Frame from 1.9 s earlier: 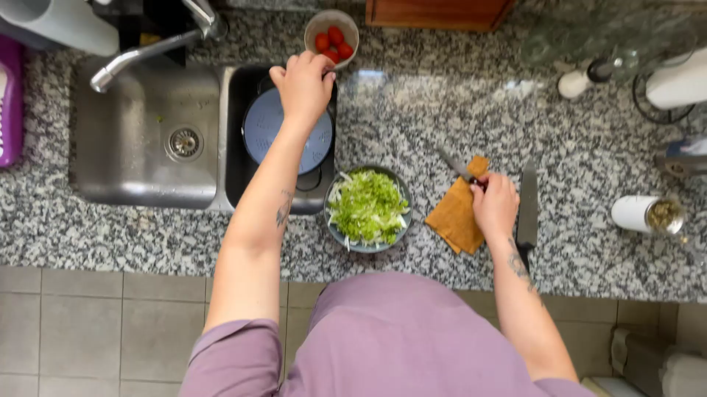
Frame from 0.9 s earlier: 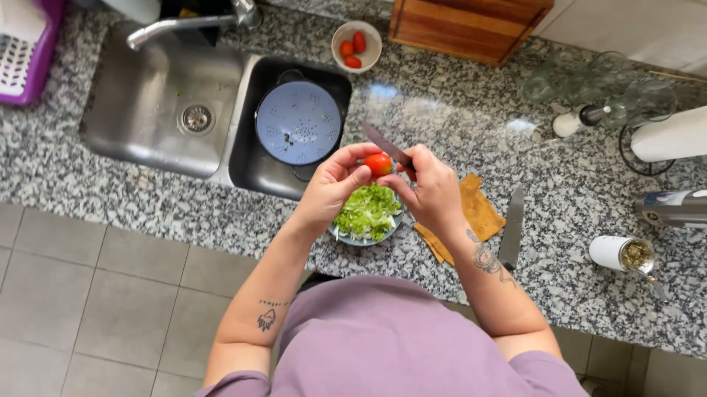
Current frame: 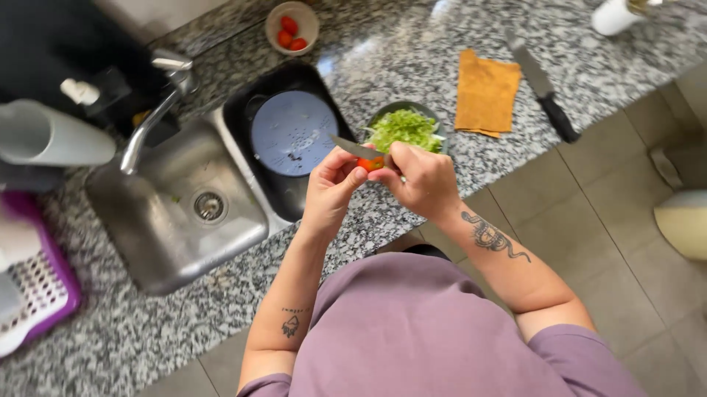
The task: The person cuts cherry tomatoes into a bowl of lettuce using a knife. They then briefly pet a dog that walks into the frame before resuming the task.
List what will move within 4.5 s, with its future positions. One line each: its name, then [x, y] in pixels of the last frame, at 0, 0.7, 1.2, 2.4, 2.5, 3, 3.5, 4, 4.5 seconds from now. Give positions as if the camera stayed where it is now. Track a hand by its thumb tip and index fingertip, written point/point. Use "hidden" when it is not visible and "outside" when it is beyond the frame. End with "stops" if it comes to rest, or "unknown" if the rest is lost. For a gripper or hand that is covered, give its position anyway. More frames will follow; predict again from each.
small paring knife: [369, 153] [378, 141] [440, 55] [401, 153] [404, 149] [420, 143] [400, 151] [429, 158] [423, 123]
red cherry tomato: [371, 163] [354, 132] [324, 155] [405, 169] [409, 164] [435, 160] [415, 154] [355, 129] [390, 150]
yellowish tomato end piece: hidden [380, 148] [429, 82] [427, 89] stops
left hand: [368, 168]/[368, 155] [357, 139]/[346, 122] [328, 161]/[320, 146] [402, 173]/[400, 158] [405, 168]/[402, 151] [430, 163]/[431, 150] [419, 161]/[416, 146] [372, 135]/[353, 118] [408, 162]/[399, 140]
right hand: [373, 179]/[397, 170] [381, 151]/[380, 171] [433, 70]/[443, 76] [390, 182]/[422, 168] [393, 181]/[422, 162] [427, 174]/[448, 156] [419, 167]/[429, 166] [428, 174]/[437, 185] [402, 148]/[407, 135]

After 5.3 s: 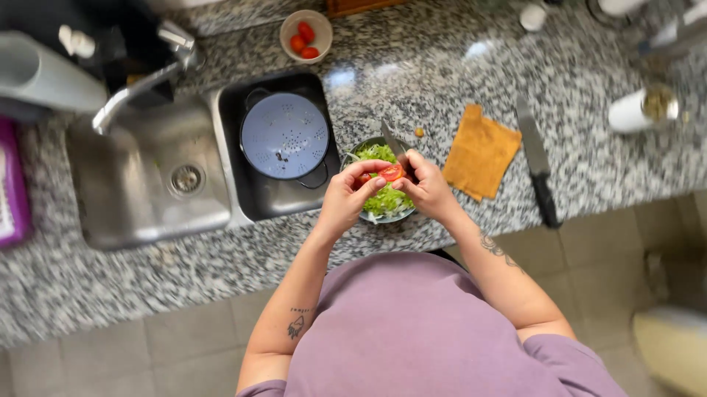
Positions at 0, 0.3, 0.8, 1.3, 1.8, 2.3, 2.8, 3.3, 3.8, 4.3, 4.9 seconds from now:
small paring knife: [397, 149] [421, 162] [400, 151] [401, 148] [414, 150] [401, 151] [396, 164] [381, 174] [430, 188] [401, 165] [394, 179]
red cherry tomato: [388, 173] [406, 173] [398, 169] [404, 168] [407, 169] [396, 166] [390, 180] [373, 198] [354, 198] [391, 180] [385, 177]
left hand: [391, 179]/[389, 161] [416, 178]/[409, 164] [419, 176]/[407, 165] [432, 174]/[418, 162] [443, 176]/[425, 163] [431, 171]/[415, 161] [414, 185]/[398, 177] [410, 187]/[393, 180] [392, 190]/[364, 181] [408, 189]/[391, 172] [411, 181]/[389, 172]
right hand: [390, 182]/[398, 170] [416, 181]/[417, 172] [417, 178]/[413, 167] [423, 171]/[419, 168] [430, 177]/[423, 166] [416, 164]/[421, 177] [405, 189]/[403, 183] [397, 177]/[404, 196] [422, 147]/[423, 192] [410, 192]/[417, 179] [412, 180]/[428, 200]

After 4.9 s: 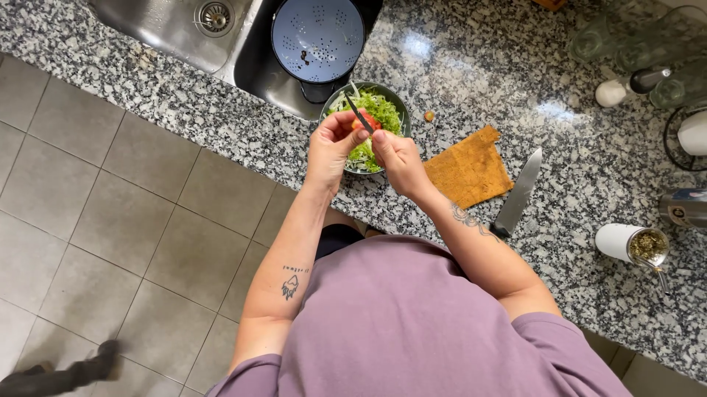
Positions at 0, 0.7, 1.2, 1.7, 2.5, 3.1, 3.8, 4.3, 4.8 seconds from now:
small paring knife: [362, 119] [366, 116] [375, 119] [364, 119] [375, 134] [440, 101] [430, 54] [371, 110] [385, 118]
red cherry tomato: [366, 124] [373, 134] [362, 132] [371, 138] [370, 117] stops
red cherry tomato: hidden hidden hidden hidden outside outside [399, 11] [370, 122] [393, 132]
left hand: [373, 129]/[363, 110] [376, 134]/[371, 120] [358, 129]/[356, 118] [362, 133]/[365, 131] [340, 128]/[336, 115] outside [390, 50]/[405, 37] [366, 129]/[375, 114] [388, 134]/[386, 115]
right hand: [376, 131]/[380, 163] [372, 139]/[367, 143] [367, 141]/[375, 147] [365, 139]/[369, 151] [392, 106]/[357, 143] [424, 119]/[431, 104] [404, 78]/[427, 80] [368, 149]/[395, 129] [391, 140]/[402, 148]

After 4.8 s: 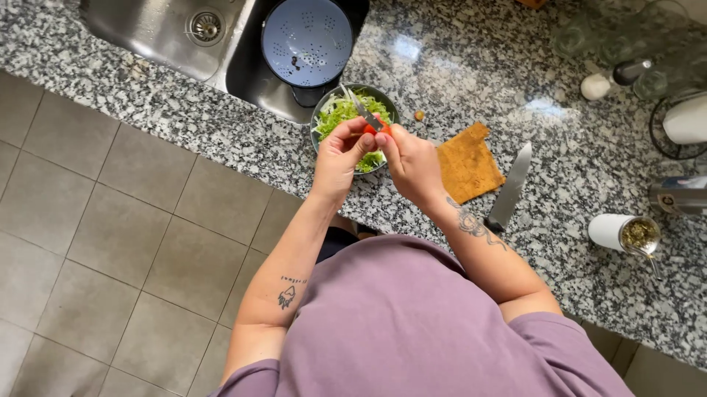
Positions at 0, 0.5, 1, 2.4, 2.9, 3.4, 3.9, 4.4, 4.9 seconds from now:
small paring knife: [370, 118] [438, 99] [364, 121] [344, 131] [379, 137] [389, 107] [364, 117] [358, 107] [351, 113]
red cherry tomato: [376, 130] [334, 121] [367, 138] [347, 120] [355, 125] [358, 125] [358, 137] [352, 129] [340, 131]
left hand: [374, 134]/[371, 116] [339, 125]/[330, 105] [368, 142]/[364, 122] [353, 117]/[344, 106] [365, 131]/[354, 111] [359, 127]/[359, 116] [362, 133]/[365, 126] [355, 124]/[358, 116] [346, 121]/[363, 110]
right hand: [376, 139]/[389, 147] [427, 111]/[446, 123] [361, 160]/[387, 137] [353, 142]/[375, 151] [375, 119]/[366, 119] [358, 139]/[369, 110] [356, 158]/[378, 127] [356, 141]/[369, 126] [367, 120]/[376, 152]

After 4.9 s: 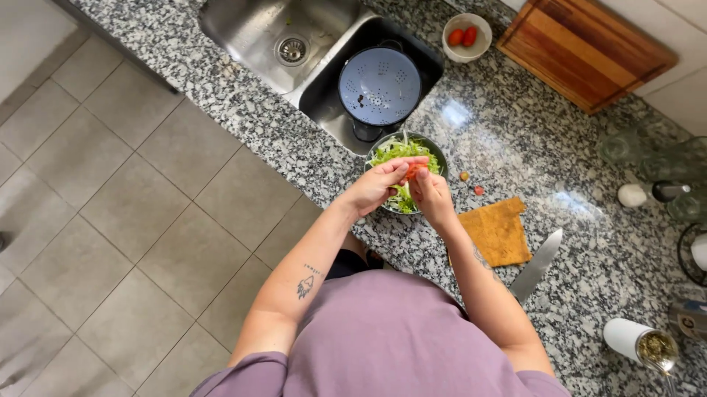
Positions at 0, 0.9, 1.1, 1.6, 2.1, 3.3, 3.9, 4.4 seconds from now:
small paring knife: [411, 157] [425, 161] [423, 163] [423, 163] [423, 180] [415, 155] [410, 157] [409, 154]
left hand: [411, 162]/[427, 157] [424, 172]/[424, 154] [421, 167]/[422, 155] [421, 165]/[421, 156] [419, 171]/[419, 161] [411, 172]/[402, 158] [410, 176]/[401, 161] [406, 178]/[398, 161]
right hand: [424, 167]/[422, 196] [437, 157]/[431, 192] [435, 156]/[428, 192] [431, 158]/[427, 194] [431, 154]/[424, 189] [411, 170]/[408, 173] [414, 169]/[408, 193] [405, 172]/[403, 179]

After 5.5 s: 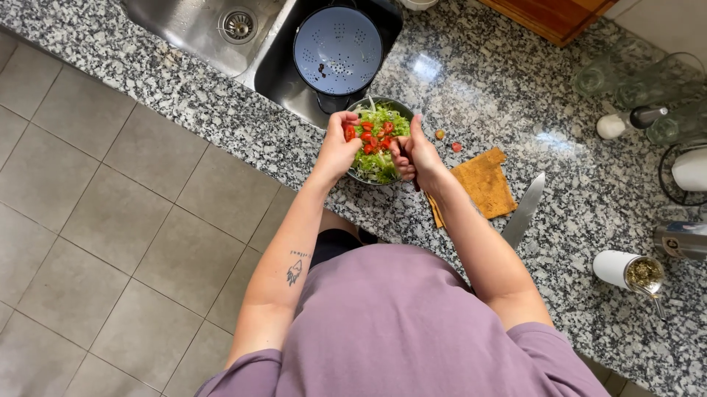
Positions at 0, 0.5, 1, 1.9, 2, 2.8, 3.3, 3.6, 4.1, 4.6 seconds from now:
small paring knife: [405, 157] [390, 124] [389, 121] [392, 119] [391, 120] [388, 139] [383, 121] [379, 130] [419, 154] [395, 119]
red cherry tomato: [350, 132] [375, 136] [385, 136] [385, 132] [389, 134] [381, 133] [390, 133] [380, 133] stops
left hand: [357, 146]/[355, 119] [378, 147]/[380, 117] [379, 137]/[382, 113] [379, 130]/[374, 114] [383, 136]/[379, 121] [386, 136]/[372, 114] [386, 139]/[379, 121] [382, 139]/[374, 123] [378, 160]/[377, 145] [363, 117]/[373, 82]
right hand: [422, 113]/[396, 153] [379, 143]/[385, 145] [383, 140]/[390, 144] [387, 137]/[388, 147] [382, 141]/[384, 140] [394, 133]/[401, 166] [384, 140]/[384, 149] [387, 135]/[389, 163] [441, 117]/[405, 154] [409, 145]/[399, 114]

